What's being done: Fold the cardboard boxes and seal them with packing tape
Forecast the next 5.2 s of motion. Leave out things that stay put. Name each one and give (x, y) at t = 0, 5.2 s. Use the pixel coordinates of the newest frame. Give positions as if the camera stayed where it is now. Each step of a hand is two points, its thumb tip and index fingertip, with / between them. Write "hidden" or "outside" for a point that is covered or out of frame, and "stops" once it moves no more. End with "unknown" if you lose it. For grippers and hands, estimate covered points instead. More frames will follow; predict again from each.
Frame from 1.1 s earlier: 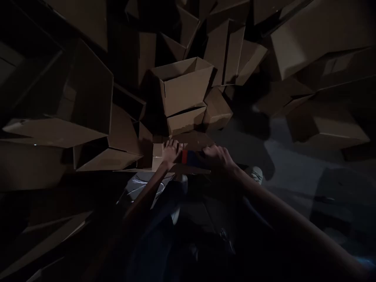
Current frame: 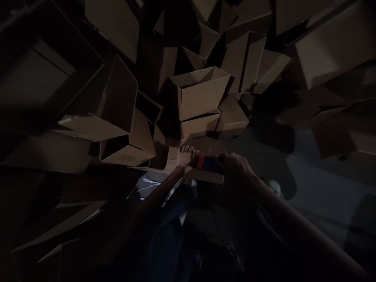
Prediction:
blue and orange tape dispenser: (211, 164) (231, 172)
right hand: (216, 157)/(222, 162) (228, 178)/(223, 174)

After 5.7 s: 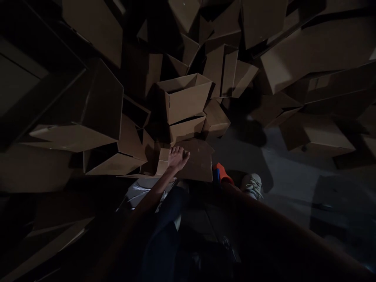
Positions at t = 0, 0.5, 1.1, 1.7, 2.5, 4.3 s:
left hand: (189, 153)/(183, 153) (188, 152)/(184, 153) (187, 152)/(185, 154) (187, 152)/(184, 154) (188, 153)/(185, 154) (164, 161)/(168, 164)

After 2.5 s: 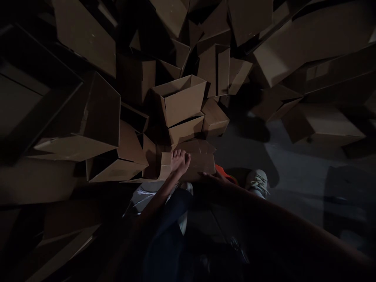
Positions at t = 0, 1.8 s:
left hand: (189, 155)/(186, 156) (165, 164)/(170, 167)
right hand: (204, 173)/(201, 164) (199, 176)/(210, 157)

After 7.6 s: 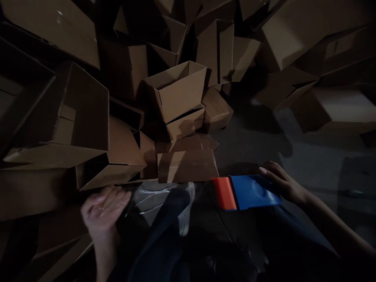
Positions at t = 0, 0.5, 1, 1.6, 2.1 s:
brown cardboard box: (187, 164) (187, 164) (187, 164) (187, 164) (195, 163)
blue and orange tape dispenser: (246, 192) (247, 182) (249, 172) (258, 170) (266, 166)
left hand: (105, 193)/(91, 217) (97, 195)/(78, 224) (143, 179)/(131, 189) (154, 176)/(152, 180) (162, 175)/(163, 175)

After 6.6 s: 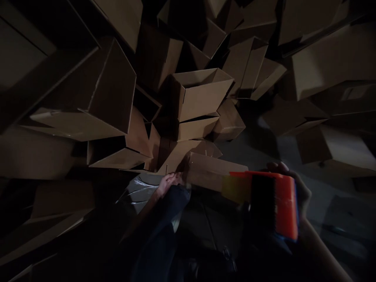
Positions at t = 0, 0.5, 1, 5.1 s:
blue and orange tape dispenser: hidden (281, 204) (284, 191) (242, 182)

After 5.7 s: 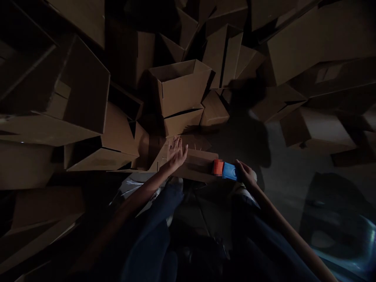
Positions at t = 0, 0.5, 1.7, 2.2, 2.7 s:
left hand: (187, 145)/(184, 137) (185, 145)/(187, 146) (191, 148)/(189, 150) (190, 148)/(192, 150) (187, 146)/(190, 145)
right hand: (236, 160)/(233, 168) (236, 160)/(234, 165) (198, 162)/(199, 152) (195, 162)/(198, 153) (190, 162)/(193, 150)

